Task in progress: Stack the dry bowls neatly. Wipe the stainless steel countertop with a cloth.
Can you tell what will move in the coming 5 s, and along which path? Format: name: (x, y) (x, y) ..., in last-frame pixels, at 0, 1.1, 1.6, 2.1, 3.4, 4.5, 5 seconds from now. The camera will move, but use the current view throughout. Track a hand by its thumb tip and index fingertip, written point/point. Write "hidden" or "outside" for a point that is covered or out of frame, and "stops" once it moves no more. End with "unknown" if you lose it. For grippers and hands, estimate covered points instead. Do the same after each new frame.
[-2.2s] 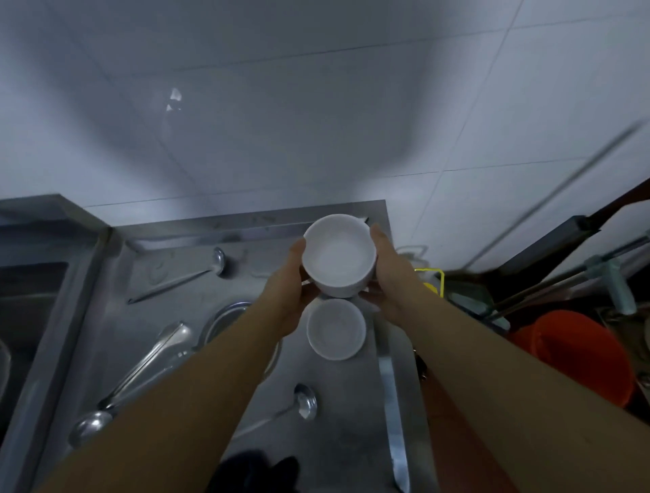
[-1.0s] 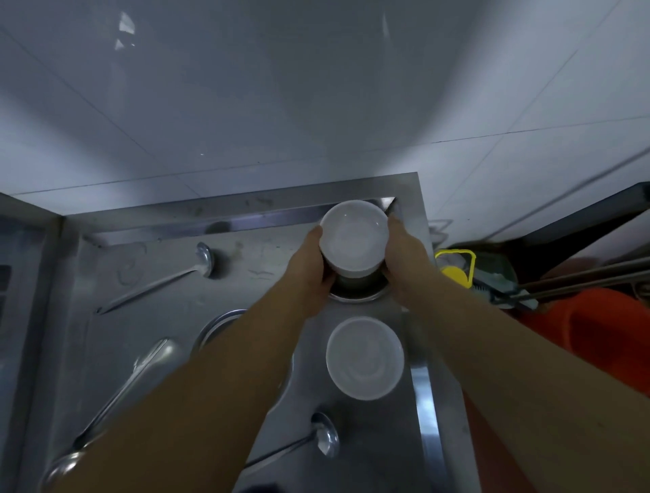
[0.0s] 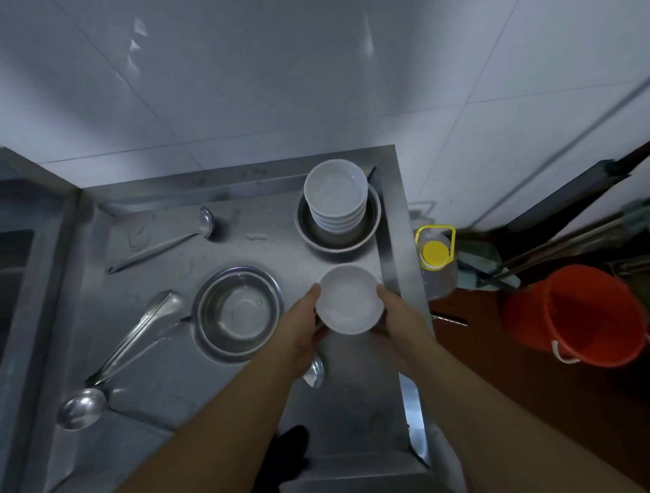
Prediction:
short stack of white bowls: (349, 299) (336, 166) (336, 169) stops
dark and purple cloth: (282, 455) (282, 455) (282, 455) (282, 455) (269, 456) (285, 442) (291, 442)
steel ladle: (314, 372) (314, 372) (314, 372) (314, 372) (299, 372) (188, 390) (174, 399)
left hand: (315, 285)/(328, 292) (308, 150)/(310, 163) (318, 154)/(317, 167) (282, 274)/(284, 280) (218, 415)/(226, 406) (106, 444)/(129, 433) (98, 448)/(109, 437)
right hand: (374, 289)/(364, 296) (364, 136)/(359, 169) (369, 150)/(367, 170) (355, 284)/(362, 281) (248, 443)/(272, 422) (216, 457)/(245, 423) (202, 480)/(231, 429)

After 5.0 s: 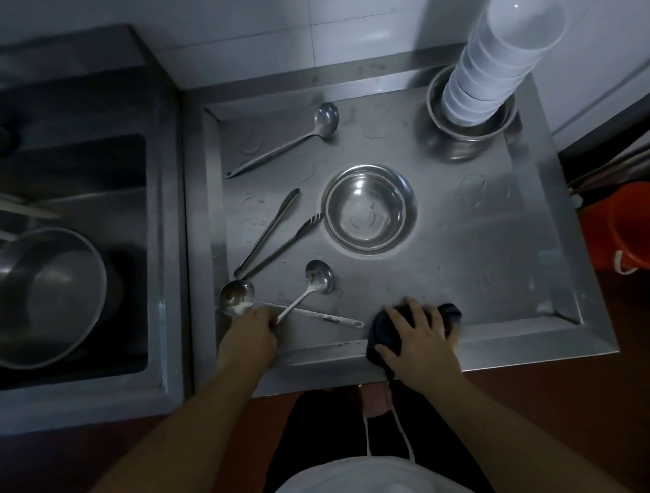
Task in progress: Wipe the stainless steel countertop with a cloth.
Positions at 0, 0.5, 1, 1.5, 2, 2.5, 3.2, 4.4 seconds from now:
dark and purple cloth: (408, 333) (417, 302) (373, 311) (482, 319) (464, 223) (529, 328) (479, 256) (430, 231)
left hand: (266, 327)/(270, 321) (332, 308)/(335, 292) (349, 292)/(351, 278) (396, 281)/(395, 268) (413, 276)/(415, 262) (444, 260)/(447, 245) (422, 253)/(421, 239) (341, 182)/(337, 170)
right hand: (375, 345)/(388, 307) (407, 308)/(419, 269) (387, 328)/(372, 291) (495, 327)/(496, 284) (478, 223)/(485, 187) (575, 335)/(550, 299) (508, 258)/(504, 225) (430, 213)/(430, 183)

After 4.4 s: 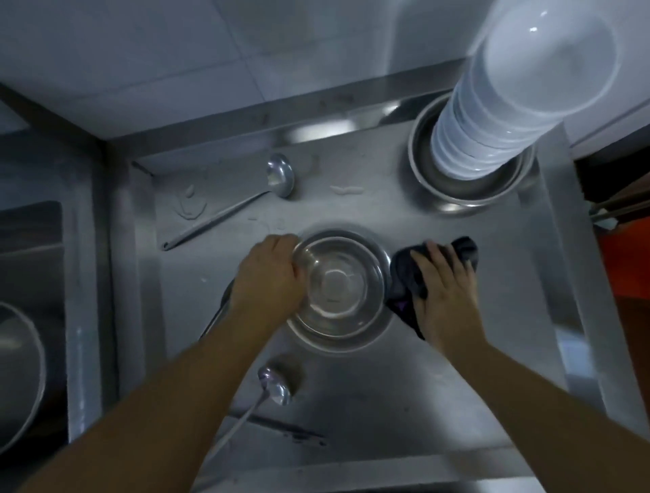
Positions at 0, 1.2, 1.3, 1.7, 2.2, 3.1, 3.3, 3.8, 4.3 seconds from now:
stack of white bowls: (477, 140) (477, 140) (477, 140) (477, 140) (477, 140) (477, 140) (477, 140) (468, 148) (412, 169)
short stack of white bowls: (540, 71) (540, 71) (540, 71) (540, 71) (540, 71) (540, 71) (540, 71) (522, 66) (441, 95)
small steel pot: (470, 161) (470, 161) (470, 161) (470, 161) (470, 161) (470, 161) (470, 161) (463, 161) (411, 181)
dark and purple cloth: (427, 282) (350, 181) (350, 160) (337, 205) (428, 349) (530, 325) (518, 255) (561, 413) (499, 337)
long steel ladle: (239, 206) (220, 233) (212, 239) (210, 237) stops
left hand: (297, 264)/(295, 244) (233, 260)/(199, 238) (225, 262)/(194, 244) (223, 261)/(196, 238) (288, 287)/(274, 254) (398, 284)/(383, 259) (419, 232)/(400, 218) (437, 189)/(439, 180) (371, 202)/(380, 197)
right hand: (418, 292)/(417, 253) (346, 188)/(345, 151) (338, 160)/(354, 124) (339, 221)/(323, 182) (420, 376)/(425, 324) (538, 363)/(523, 305) (524, 280)/(511, 237) (563, 448)/(546, 391) (483, 377)/(497, 314)

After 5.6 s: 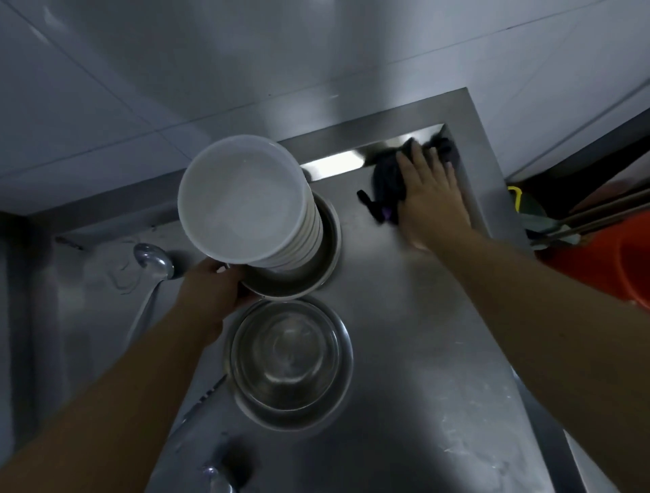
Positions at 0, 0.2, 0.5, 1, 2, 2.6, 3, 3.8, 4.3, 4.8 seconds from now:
stack of white bowls: (298, 247) (316, 250) (348, 224) (388, 202) stops
short stack of white bowls: (245, 201) (284, 189) (351, 160) (420, 134) (413, 158) stops
small steel pot: (289, 258) (309, 253) (349, 233) (389, 217) stops
dark and purple cloth: (406, 178) (423, 251) (456, 373) (487, 486) outside outside (381, 454) (277, 228) (348, 383) outside
steel ladle: (217, 480) (217, 480) (217, 480) (217, 480) (217, 480) (217, 480) (217, 480) (217, 480) outside outside
left hand: (251, 270)/(250, 254) (271, 264)/(271, 253) (311, 256)/(317, 244) (356, 241)/(358, 239) (265, 451)/(278, 436) outside (247, 458)/(254, 459) (219, 386)/(224, 375) (219, 451)/(230, 432) outside
right hand: (398, 204)/(406, 153) (415, 282)/(418, 227) (440, 424)/(449, 347) outside/(470, 452) outside outside/(437, 492) (376, 477)/(369, 418) (271, 237)/(267, 197) (352, 415)/(342, 362) outside

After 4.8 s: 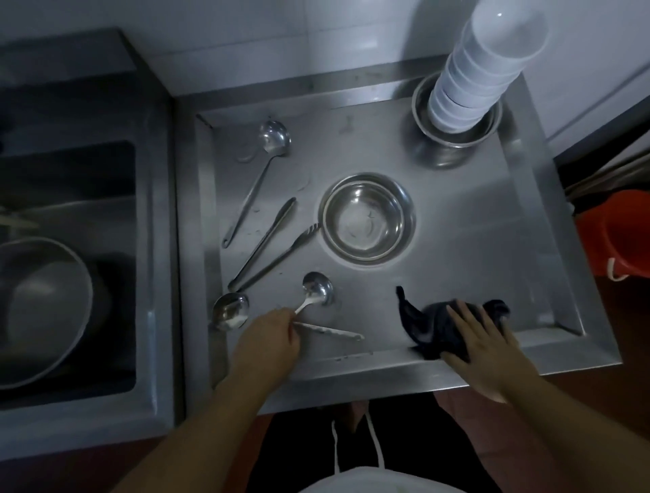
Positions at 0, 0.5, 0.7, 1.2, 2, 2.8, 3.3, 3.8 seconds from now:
dark and purple cloth: (449, 327) (468, 329) stops
steel ladle: (301, 308) (294, 315) (293, 315) (316, 291) (453, 222) (460, 223) stops
steel ladle with patterned handle: (295, 324) (295, 324) (295, 324) (295, 324) (295, 324) (295, 324) (287, 322) (277, 321)
left hand: (291, 327)/(297, 321) (271, 343)/(275, 331) (265, 340)/(277, 332) (290, 313)/(295, 316) (444, 234)/(443, 238) (441, 244)/(437, 244) (294, 324)/(292, 327) (283, 315)/(281, 323)
right hand: (445, 348)/(455, 305) (398, 326)/(399, 295) (390, 316)/(392, 290) (449, 308)/(449, 288) (531, 306)/(528, 280) (504, 303)/(503, 280) (398, 315)/(397, 297) (383, 338)/(384, 316)

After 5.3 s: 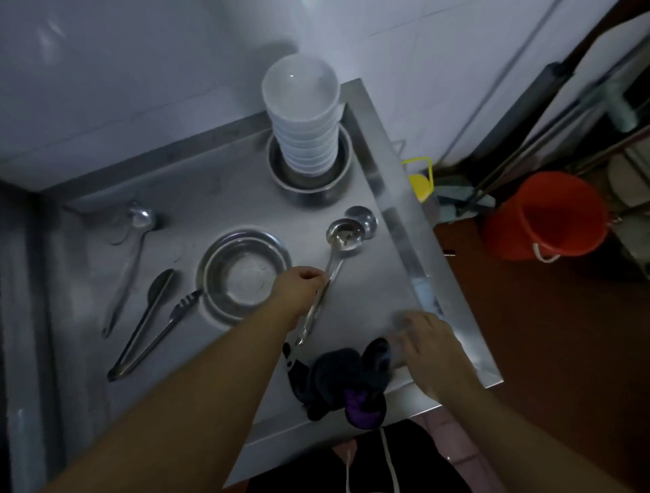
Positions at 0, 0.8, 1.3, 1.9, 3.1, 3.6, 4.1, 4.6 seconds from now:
steel ladle with patterned handle: (325, 282) (340, 256) (330, 262) stops
long steel ladle: (130, 264) (130, 264) (130, 264) (130, 265) (168, 263) (306, 276) (336, 263) (336, 259)
left hand: (324, 277)/(326, 278) (340, 256)/(339, 256) (314, 260)/(315, 261) (125, 298)/(126, 296) (146, 284)/(147, 282) (293, 295)/(293, 290) (328, 280)/(329, 277) (327, 272)/(330, 273)
right hand: (406, 336)/(405, 317) (396, 318)/(393, 304) (350, 327)/(349, 309) (246, 335)/(252, 326) (253, 335)/(256, 323) (352, 338)/(357, 325) (401, 339)/(400, 325) (405, 344)/(405, 332)

